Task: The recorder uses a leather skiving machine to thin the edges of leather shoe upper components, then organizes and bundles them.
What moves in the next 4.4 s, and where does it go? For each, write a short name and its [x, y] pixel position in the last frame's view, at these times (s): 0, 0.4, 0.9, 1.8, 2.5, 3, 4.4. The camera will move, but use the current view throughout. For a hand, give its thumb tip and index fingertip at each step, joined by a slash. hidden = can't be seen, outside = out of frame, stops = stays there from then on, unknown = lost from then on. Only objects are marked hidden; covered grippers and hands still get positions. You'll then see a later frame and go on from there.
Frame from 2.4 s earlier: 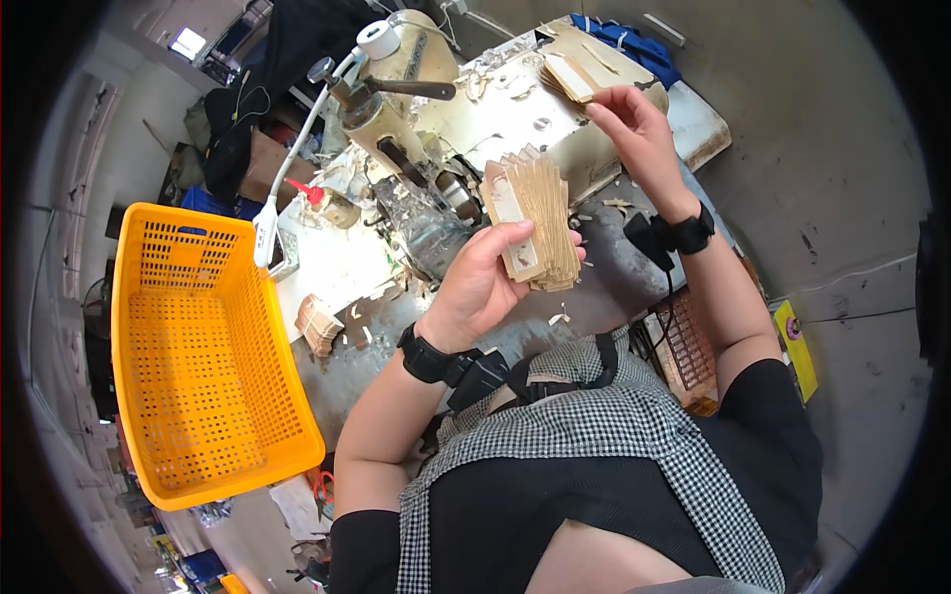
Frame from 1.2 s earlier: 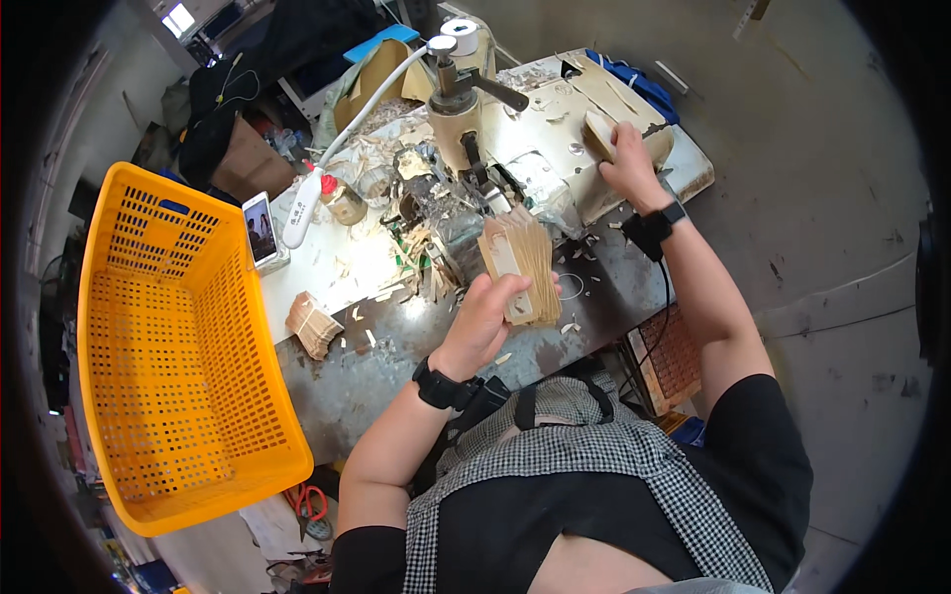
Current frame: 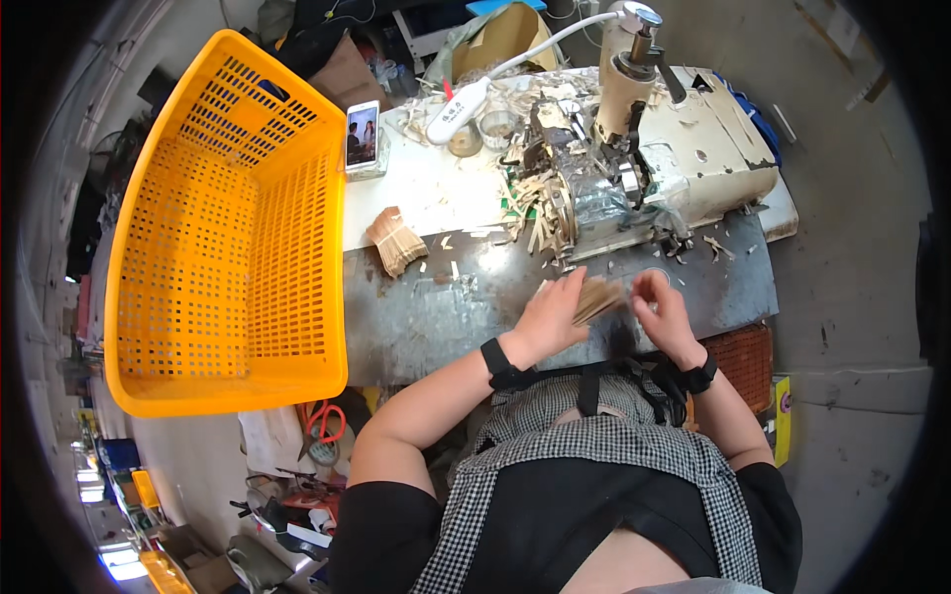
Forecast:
thick stack of tan leather pieces: [594, 300] [570, 320] [572, 329] [569, 323] [585, 317] [550, 307] [532, 423]
white rubber band: [654, 280] [654, 280] [647, 282] hidden hidden [586, 318] [546, 436]
left hand: [588, 330]/[587, 274] [562, 344]/[563, 285] [555, 354]/[564, 306] [549, 348]/[576, 311] [582, 346]/[580, 309] [544, 320]/[549, 305] [508, 443]/[503, 395]
right hand: [618, 320]/[618, 286] [576, 350]/[578, 286] [635, 285]/[647, 269] [600, 298]/[588, 293] [638, 253]/[595, 237] [612, 314]/[595, 282] [542, 391]/[496, 388]

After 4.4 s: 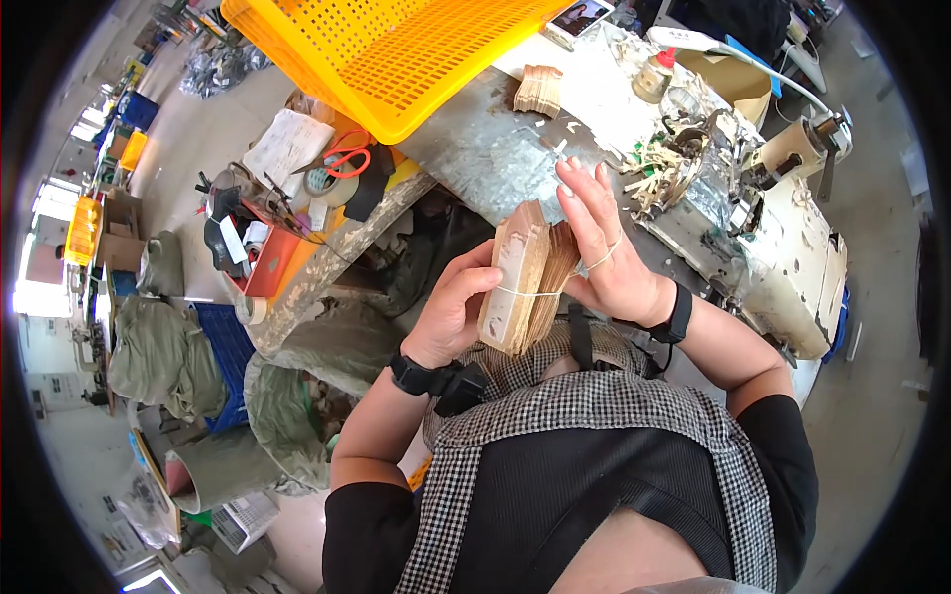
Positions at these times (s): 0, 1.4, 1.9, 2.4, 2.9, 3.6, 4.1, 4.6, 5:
thick stack of tan leather pieces: [526, 279] [493, 295] [370, 338] hidden hidden hidden hidden hidden hidden
stack of brown leather pieces with pale backs: [539, 91] [539, 91] [539, 91] [539, 91] [539, 91] [544, 89] [535, 137] [516, 239] [569, 209]
white rubber band: [532, 293] hidden [356, 346] hidden hidden hidden hidden hidden hidden
white rubber band: hidden hidden hidden hidden hidden hidden [532, 143] [522, 235] [576, 198]
left hand: [495, 270]/[525, 237] [452, 245]/[488, 262] [362, 355]/[366, 339] [335, 340]/[341, 353] [420, 185]/[399, 195] [557, 132]/[554, 83] [528, 121]/[542, 120] [494, 228]/[519, 209] [554, 211]/[568, 190]
right hand: [555, 267]/[550, 196] [534, 332]/[497, 269] [524, 304]/[467, 266] [575, 274]/[546, 236] [625, 333]/[633, 283] [607, 347]/[638, 305] [604, 335]/[626, 294] [576, 239]/[583, 201] [587, 226]/[600, 205]

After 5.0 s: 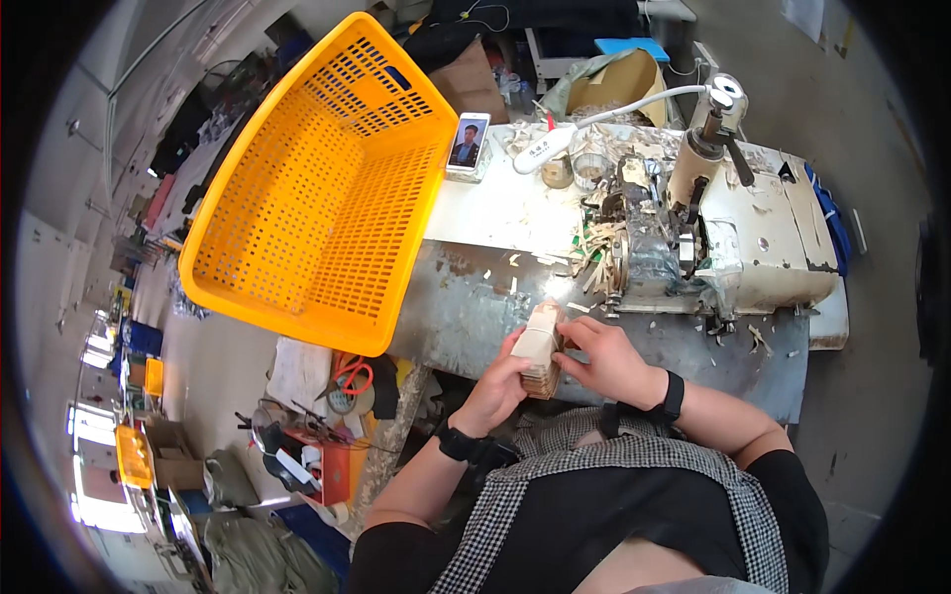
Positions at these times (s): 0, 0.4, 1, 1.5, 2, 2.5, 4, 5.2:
stack of brown leather pieces with pale backs: [538, 352] [555, 343] [576, 330] [589, 338] [559, 338] [564, 324] [619, 287] [660, 298]
white rubber band: [541, 336] [558, 332] [581, 326] [616, 336] [634, 334] [650, 332] stops
left hand: [527, 362]/[533, 328] [551, 342]/[558, 321] [578, 336]/[583, 313] [585, 354]/[603, 334] [554, 354]/[565, 330] [552, 347]/[548, 315] [623, 274]/[617, 236] [576, 191]/[589, 180]
right hand: [559, 357]/[561, 334] [567, 348]/[576, 342] [590, 341]/[594, 334] [621, 347]/[627, 349] [676, 336]/[683, 337] [660, 352]/[668, 347] [616, 320]/[640, 287] [657, 333]/[677, 306]

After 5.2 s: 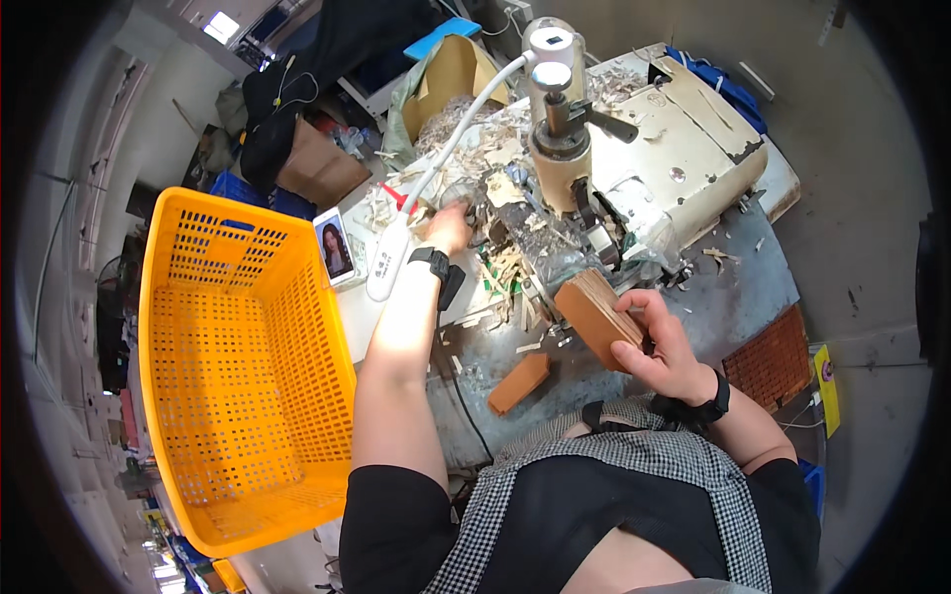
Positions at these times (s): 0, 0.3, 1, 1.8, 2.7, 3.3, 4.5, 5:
stack of brown leather pieces with pale backs: [599, 316] [597, 312] [592, 318] [591, 301] [606, 283] [609, 284] stops
left hand: [459, 225]/[464, 205] [471, 220]/[466, 212] [568, 300]/[586, 274] [562, 297]/[582, 272] [562, 298]/[585, 270] [564, 296]/[586, 271] [571, 297]/[588, 273] [570, 302]/[595, 272]
right hand: [615, 349]/[621, 306] [616, 337]/[620, 299] [597, 321]/[600, 294] [598, 309]/[601, 291] [605, 307]/[616, 288] [607, 307]/[617, 288] stops

